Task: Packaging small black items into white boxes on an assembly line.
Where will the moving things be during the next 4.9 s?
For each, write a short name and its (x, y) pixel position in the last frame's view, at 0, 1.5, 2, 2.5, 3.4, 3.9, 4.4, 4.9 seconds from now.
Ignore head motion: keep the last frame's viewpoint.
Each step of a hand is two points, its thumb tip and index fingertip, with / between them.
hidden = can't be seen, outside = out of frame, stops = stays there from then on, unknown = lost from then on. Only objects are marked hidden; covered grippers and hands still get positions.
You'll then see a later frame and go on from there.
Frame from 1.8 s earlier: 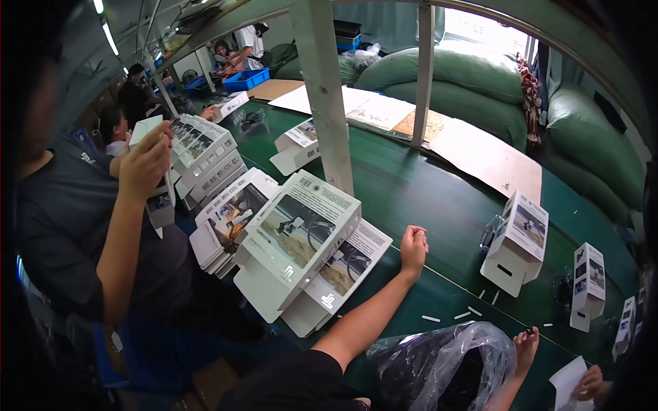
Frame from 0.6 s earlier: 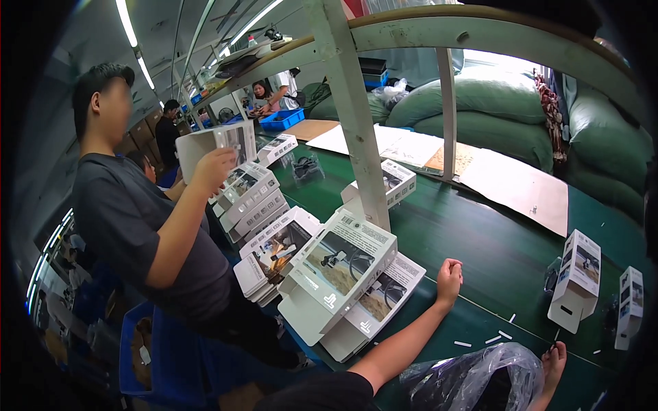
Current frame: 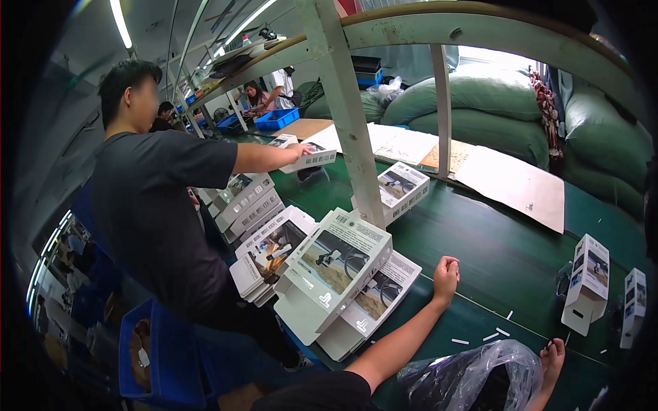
white product box: (395, 192) (484, 217) (466, 223) (453, 224) (473, 237) (601, 276) stops
small black strip: hidden (550, 330) (545, 332) (462, 255) (476, 261) stops
small black strip: hidden hidden hidden hidden hidden hidden (557, 336) (548, 325)
left hand: (454, 263)/(458, 262) (421, 242)/(425, 240) (440, 251)/(443, 246) (443, 254)/(445, 250) (444, 256)/(449, 256) (468, 253)/(473, 255) (469, 258)/(474, 259) (460, 254)/(465, 255)
right hand: (553, 346)/(555, 339) (554, 331)/(556, 326) (549, 332)/(550, 328) (472, 256)/(468, 253) (485, 307)/(484, 305) (497, 392)/(496, 381) (560, 337)/(561, 331) (561, 327)/(559, 320)

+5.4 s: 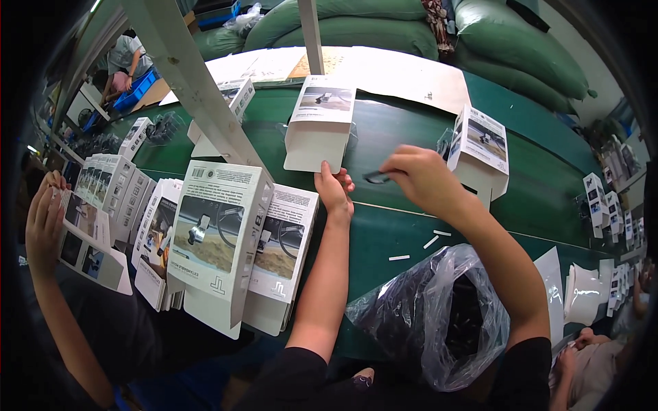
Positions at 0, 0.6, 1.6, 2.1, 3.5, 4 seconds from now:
white product box: (321, 123) (343, 127) (386, 121) (395, 117) (530, 161) (530, 161)
white product box: (223, 115) (223, 115) (223, 115) (223, 115) (319, 122) (335, 118)
small black strip: (376, 177) (339, 154) (360, 148) (432, 170) stops
small black strip: hidden hidden hidden hidden (333, 149) (349, 148)
left hand: (329, 166)/(335, 167) (358, 171)/(361, 169) (357, 169)/(365, 171) (347, 159)/(351, 162) (349, 166)/(354, 168) (365, 166)/(369, 170)
right hand: (395, 173)/(387, 171) (361, 156)/(356, 156) (377, 159)/(368, 157) (415, 316)/(413, 305) (347, 145)/(346, 145) (364, 148)/(363, 148)

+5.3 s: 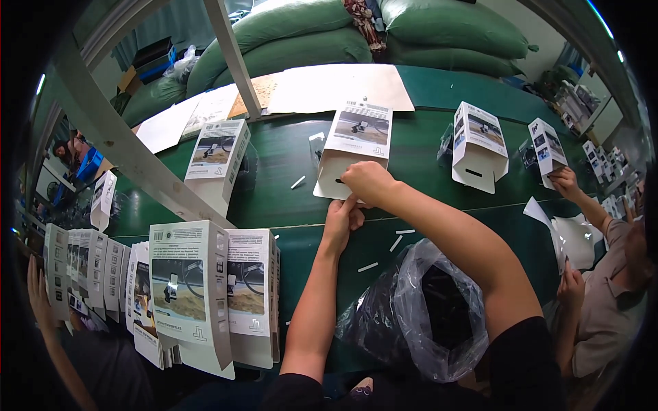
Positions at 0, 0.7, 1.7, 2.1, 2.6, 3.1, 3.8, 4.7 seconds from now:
white product box: (355, 149) (549, 150) stops
white product box: (216, 164) (216, 164) (271, 166) (300, 161) (328, 152) (333, 155) (364, 149) (494, 142)
small black strip: (340, 181) (461, 183) (461, 183) (461, 183) (461, 183) (461, 183) (461, 183) hidden
small black strip: hidden hidden (431, 232) (396, 222) (328, 176) (333, 181) (355, 177) (503, 167)
left hand: (353, 194)/(361, 200) (313, 190)/(320, 193) (264, 212)/(271, 207) (297, 196)/(302, 193) (318, 195)/(323, 191) (317, 191)/(323, 187) (342, 194)/(350, 191) (326, 194)/(328, 189)
right hand: (358, 189)/(356, 184) (412, 326)/(409, 322) (435, 241)/(423, 232) (399, 219)/(391, 213) (335, 177)/(331, 174) (341, 182)/(337, 179) (371, 190)/(361, 174) (423, 324)/(419, 318)

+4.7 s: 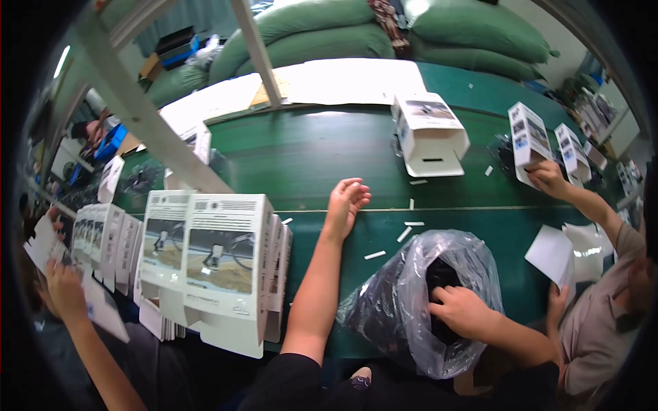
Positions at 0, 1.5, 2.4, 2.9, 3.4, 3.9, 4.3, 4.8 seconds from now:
white product box: (189, 154) (189, 154) (189, 154) (283, 166) (294, 166) (315, 154) (346, 153) (494, 155)
small black strip: hidden (488, 209) (471, 219) (471, 224) (369, 187) (324, 177) (500, 178) (500, 178)
left hand: (357, 184)/(359, 180) (409, 173)/(411, 169) (316, 201)/(319, 202) (287, 198)/(289, 192) (312, 195)/(318, 189) (323, 188)/(330, 184) (322, 188)/(332, 186) (336, 176)/(340, 173)
right hand: (439, 315)/(436, 308) (509, 205)/(506, 199) (474, 224)/(470, 216) (475, 229)/(471, 221) (377, 193)/(369, 189) (326, 178)/(322, 178) (399, 224)/(393, 230) (445, 302)/(437, 295)

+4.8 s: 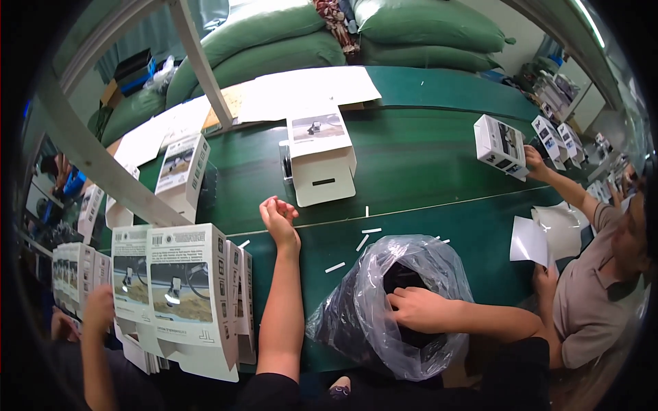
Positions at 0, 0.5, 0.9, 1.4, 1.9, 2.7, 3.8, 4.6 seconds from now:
white product box: (183, 175) (183, 175) (183, 175) (183, 175) (249, 167) (299, 165) (359, 163) (405, 151)
white backing paper strip: hidden (421, 299) (475, 242) (506, 310) hidden hidden hidden hidden
left hand: (271, 201)/(275, 197) (288, 200)/(289, 197) (308, 194)/(309, 190) (318, 193)/(319, 187) (275, 209)/(283, 204) (304, 202)/(307, 196) (344, 207)/(344, 205) (382, 194)/(383, 195)
right hand: (399, 315)/(389, 309) (432, 293)/(429, 291) (484, 247)/(481, 241) (513, 311)/(510, 311) (437, 303)/(432, 300) (425, 290)/(425, 280) (442, 295)/(439, 291) (404, 177)/(401, 176)

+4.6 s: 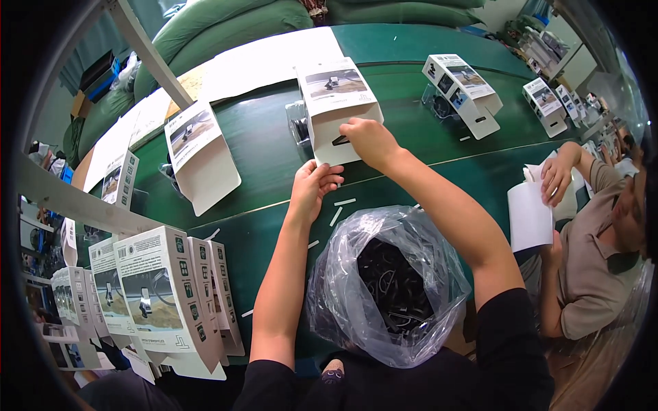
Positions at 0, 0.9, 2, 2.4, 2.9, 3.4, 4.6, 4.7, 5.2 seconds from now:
white product box: (339, 108) (337, 131) stops
white product box: (202, 154) (220, 164) (236, 171) (259, 174) stops
white product box: (119, 180) (119, 180) (119, 180) (119, 180) (119, 180) (181, 183) (234, 154) (246, 149) (244, 133)
small black strip: (340, 140) (399, 139) (399, 139) (399, 139) hidden hidden hidden hidden hidden
small black strip: hidden hidden (262, 186) (259, 209) stops
small black strip: hidden hidden hidden hidden hidden (376, 288) (248, 178) (251, 175) (246, 158)
left hand: (326, 163)/(329, 163) (246, 193)/(255, 189) (291, 190)/(301, 189) (300, 203)/(303, 194) (233, 203)/(229, 195) (222, 203)/(226, 196) (242, 192)/(248, 185) (250, 189)/(256, 183) (195, 191)/(202, 188)
right hand: (352, 139)/(349, 137) (387, 269)/(373, 264) (293, 175)/(288, 173) (386, 263)/(377, 268) (387, 274)/(383, 272) (391, 288)/(391, 284) (255, 172)/(250, 173) (262, 172)/(258, 173) (331, 284)/(324, 275)

